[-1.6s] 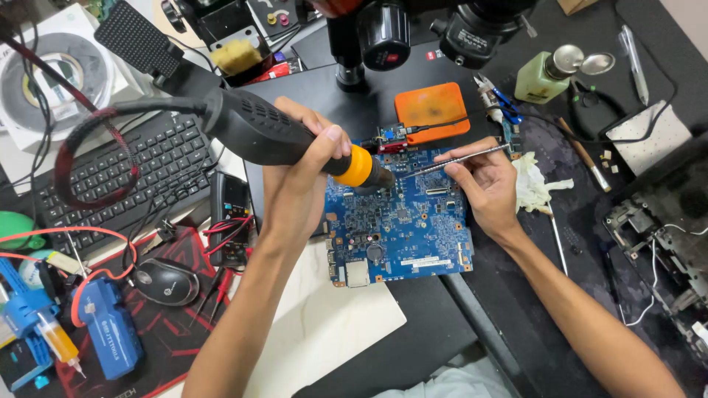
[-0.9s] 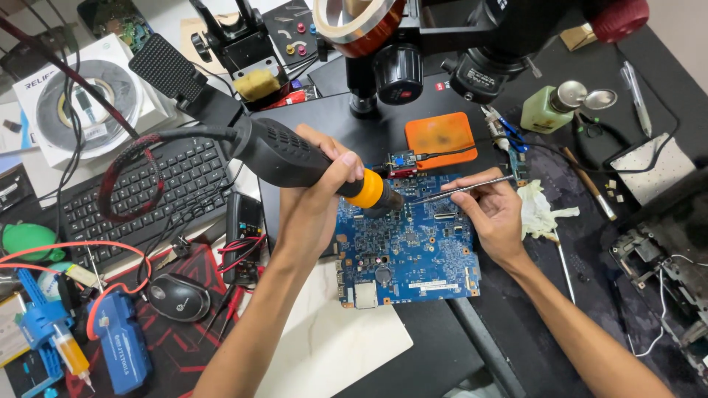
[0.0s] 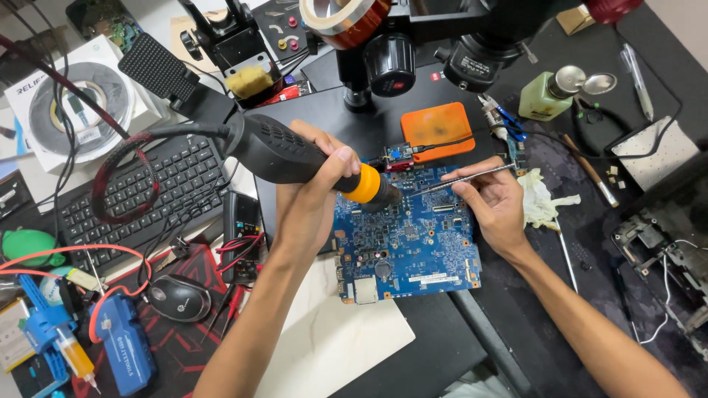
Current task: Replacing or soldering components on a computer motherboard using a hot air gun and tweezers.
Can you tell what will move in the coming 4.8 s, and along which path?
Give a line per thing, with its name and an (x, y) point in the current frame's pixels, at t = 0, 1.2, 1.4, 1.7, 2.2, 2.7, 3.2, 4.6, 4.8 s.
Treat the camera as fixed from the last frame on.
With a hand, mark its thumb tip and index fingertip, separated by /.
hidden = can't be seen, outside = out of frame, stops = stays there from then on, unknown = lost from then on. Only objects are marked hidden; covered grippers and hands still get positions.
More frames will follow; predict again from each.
right hand: (457, 186)/(462, 174) (455, 189)/(462, 175) (454, 188)/(460, 175) (445, 194)/(452, 181) (442, 196)/(447, 183) (441, 198)/(445, 186) (441, 199)/(446, 187) (446, 195)/(449, 184) (445, 194)/(451, 185)

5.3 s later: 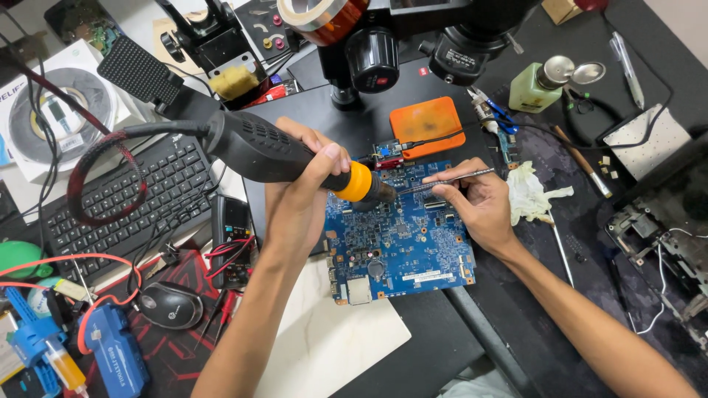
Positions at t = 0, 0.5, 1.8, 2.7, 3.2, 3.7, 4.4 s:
black and orange hot air gun: (295, 158) (297, 160) (283, 160) stops

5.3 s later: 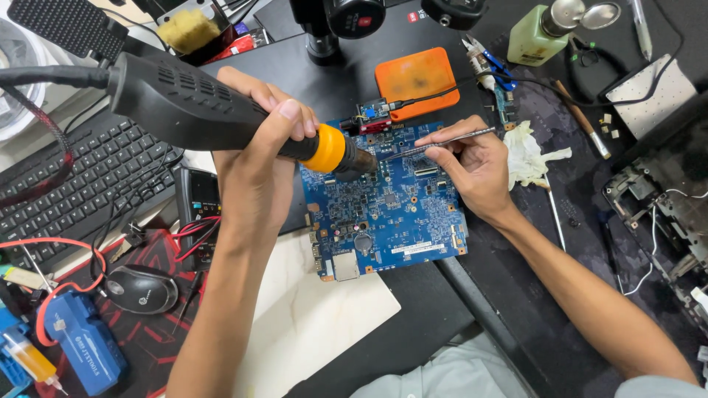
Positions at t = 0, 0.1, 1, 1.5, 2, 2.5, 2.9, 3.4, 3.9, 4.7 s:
black and orange hot air gun: (234, 116) (234, 117) (234, 117) (237, 118) (228, 116) (224, 118) stops
right hand: (430, 153)/(438, 139) (430, 153)/(438, 139) (436, 146)/(444, 132) (433, 151)/(441, 137) (419, 157)/(427, 144) (415, 160)/(422, 145) stops

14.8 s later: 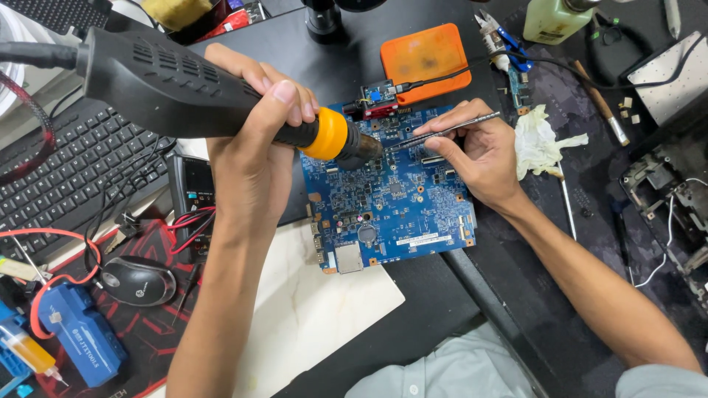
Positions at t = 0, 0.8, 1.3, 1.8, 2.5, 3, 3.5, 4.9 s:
black and orange hot air gun: (223, 102) (171, 95) (173, 95) (187, 98) (224, 101) (225, 100) (225, 98) (240, 113)
metal tweezers: (442, 130) (441, 131) (441, 130) (443, 131) (442, 134) (441, 133) (442, 131) (457, 110)
left hand: (288, 89)/(260, 96) (231, 75)/(210, 87) (235, 76)/(213, 89) (251, 79)/(225, 90) (286, 90)/(258, 97) (286, 89)/(260, 96) (285, 88)/(258, 94) (288, 98)/(259, 95)
right hand: (429, 144)/(440, 129) (430, 141)/(439, 128) (430, 140)/(438, 125) (430, 143)/(439, 130) (428, 147)/(437, 132) (427, 146)/(436, 131) (428, 145)/(436, 130) (452, 119)/(460, 104)

